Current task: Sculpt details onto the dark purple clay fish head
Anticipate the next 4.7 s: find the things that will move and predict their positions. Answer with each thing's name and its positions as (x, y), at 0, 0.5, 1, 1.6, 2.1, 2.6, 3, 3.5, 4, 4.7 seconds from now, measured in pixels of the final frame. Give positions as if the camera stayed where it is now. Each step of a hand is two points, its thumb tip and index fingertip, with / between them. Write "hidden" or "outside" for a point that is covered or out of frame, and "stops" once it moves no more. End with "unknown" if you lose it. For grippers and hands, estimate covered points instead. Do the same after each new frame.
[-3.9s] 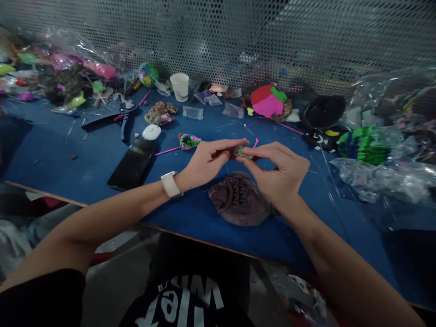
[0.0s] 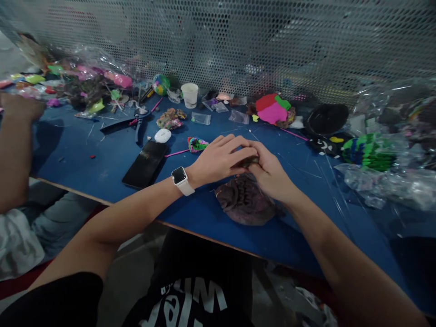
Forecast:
small olive-green clay lump: (249, 161) (249, 163) (242, 151) (248, 149) (251, 160) (249, 161) (249, 158) (248, 155) (250, 157) (250, 151)
left hand: (246, 164)/(252, 156) (247, 172)/(250, 158) (254, 158)/(239, 155) (251, 147)/(241, 145) (256, 160)/(250, 164) (256, 160)/(247, 166) (255, 169)/(242, 164) (248, 151)/(248, 153) (256, 165)/(257, 161) (254, 155)/(252, 159)
right hand: (248, 165)/(235, 145) (241, 164)/(241, 151) (240, 162)/(243, 147) (249, 152)/(249, 153) (239, 164)/(246, 153) (244, 165)/(244, 155) (245, 159)/(247, 164) (247, 162)/(245, 168) (247, 157)/(247, 145) (258, 148)/(251, 148)

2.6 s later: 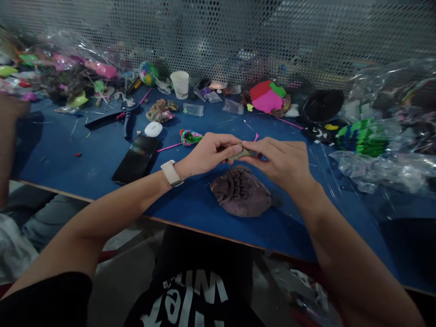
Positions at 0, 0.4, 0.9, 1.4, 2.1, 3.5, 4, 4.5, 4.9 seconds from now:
small olive-green clay lump: (243, 153) (243, 149) (243, 145) (244, 148) (245, 141) (243, 139) (236, 143) (238, 147) (282, 121)
left hand: (251, 151)/(242, 157) (249, 159)/(237, 155) (242, 141)/(243, 143) (251, 156)/(252, 151) (249, 145)/(247, 150) (235, 143)/(237, 148) (239, 133)/(241, 144) (251, 154)/(239, 156) (247, 148)/(240, 154)
right hand: (239, 157)/(239, 146) (239, 150)/(241, 155) (242, 153)/(239, 159) (242, 148)/(241, 135) (252, 138)/(246, 138) (255, 136)/(252, 137) (242, 147)/(241, 146) (236, 153)/(234, 145) (280, 123)/(277, 121)

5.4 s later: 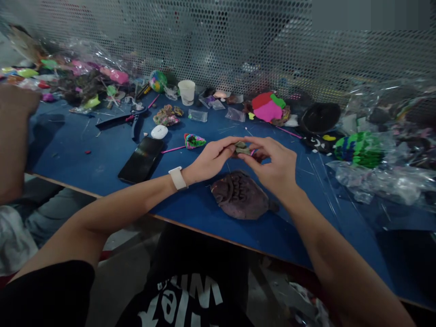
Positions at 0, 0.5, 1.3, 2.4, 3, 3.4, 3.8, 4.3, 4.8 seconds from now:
small olive-green clay lump: (241, 146) (247, 151) (244, 146) (243, 147) (243, 150) (241, 150) (241, 148) (240, 145) (236, 155)
left hand: (238, 146)/(248, 142) (247, 153)/(249, 154) (243, 148)/(241, 150) (235, 151)/(239, 148) (236, 158)/(244, 144) (240, 153)/(237, 150) (240, 151)/(240, 152) (243, 148)/(236, 148) (248, 156)/(224, 162)
right hand: (241, 153)/(240, 140) (238, 153)/(245, 150) (244, 148)/(242, 150) (246, 148)/(250, 150) (247, 148)/(246, 149) (243, 156)/(234, 146) (242, 150)/(240, 148) (244, 154)/(233, 142) (231, 162)/(236, 154)

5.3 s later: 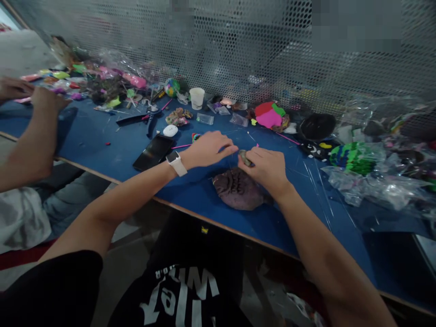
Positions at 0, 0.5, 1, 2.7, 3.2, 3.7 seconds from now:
small olive-green clay lump: (246, 159) (264, 155) (257, 154) hidden hidden hidden
multicolored clay cone: (197, 138) (210, 132) (240, 143) (216, 128) (212, 132) hidden
left hand: (231, 147)/(225, 151) (205, 136)/(215, 126) (232, 145)/(250, 137) (214, 134)/(224, 121) (212, 139)/(218, 127) (216, 138)/(223, 126)
right hand: (240, 155)/(246, 164) (254, 153)/(257, 150) (243, 149)/(241, 142) unknown

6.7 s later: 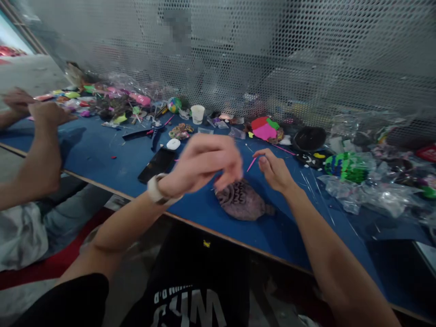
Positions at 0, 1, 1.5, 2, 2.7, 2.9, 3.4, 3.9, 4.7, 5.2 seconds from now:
small olive-green clay lump: hidden (246, 162) (242, 161) (244, 157) (250, 151) (244, 153) (243, 161) (248, 158) (241, 162) (248, 157)
left hand: (214, 121)/(202, 147) (247, 166)/(244, 161) (244, 165)/(244, 160) (246, 158)/(241, 162) (246, 156)/(248, 153) (246, 160)/(248, 149) (242, 162)/(250, 160) (243, 159)/(249, 158) (239, 150)/(242, 148) (246, 162)/(249, 158)
right hand: (258, 156)/(253, 158) (247, 157)/(246, 147) (242, 160)/(246, 153) (245, 156)/(245, 154) (256, 154)/(256, 150) (245, 160)/(241, 155) (242, 162)/(243, 160) (247, 154)/(248, 163) (238, 166)/(235, 160) (249, 156)/(249, 155)

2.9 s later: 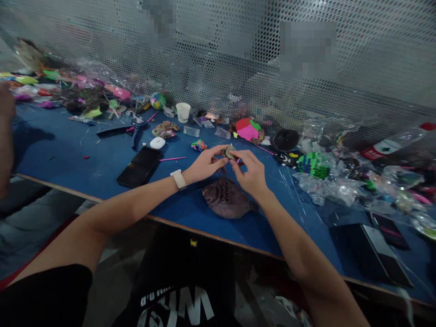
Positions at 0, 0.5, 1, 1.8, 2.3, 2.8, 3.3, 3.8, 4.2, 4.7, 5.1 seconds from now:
small olive-green clay lump: (230, 153) (229, 160) (233, 158) (227, 161) (234, 156) (226, 157) (226, 159) (233, 157) (236, 154) (228, 152) (232, 158)
left hand: (232, 159)/(233, 149) (228, 161)/(235, 160) (228, 159)/(234, 158) (225, 150)/(228, 148) (231, 162)/(234, 157) (223, 155)/(227, 159) (226, 156)/(223, 153) (234, 164)/(232, 162) (229, 158)/(233, 161) (230, 158)/(234, 149) (232, 158)/(234, 159)
right hand: (231, 160)/(226, 155) (228, 162)/(228, 159) (233, 154)/(233, 163) (224, 165)/(221, 159) (234, 155)/(234, 155) (228, 163)/(226, 161) (226, 163)/(228, 167) (232, 158)/(232, 157) (236, 152)/(237, 157) (233, 158)/(228, 156) (229, 161)/(231, 156)

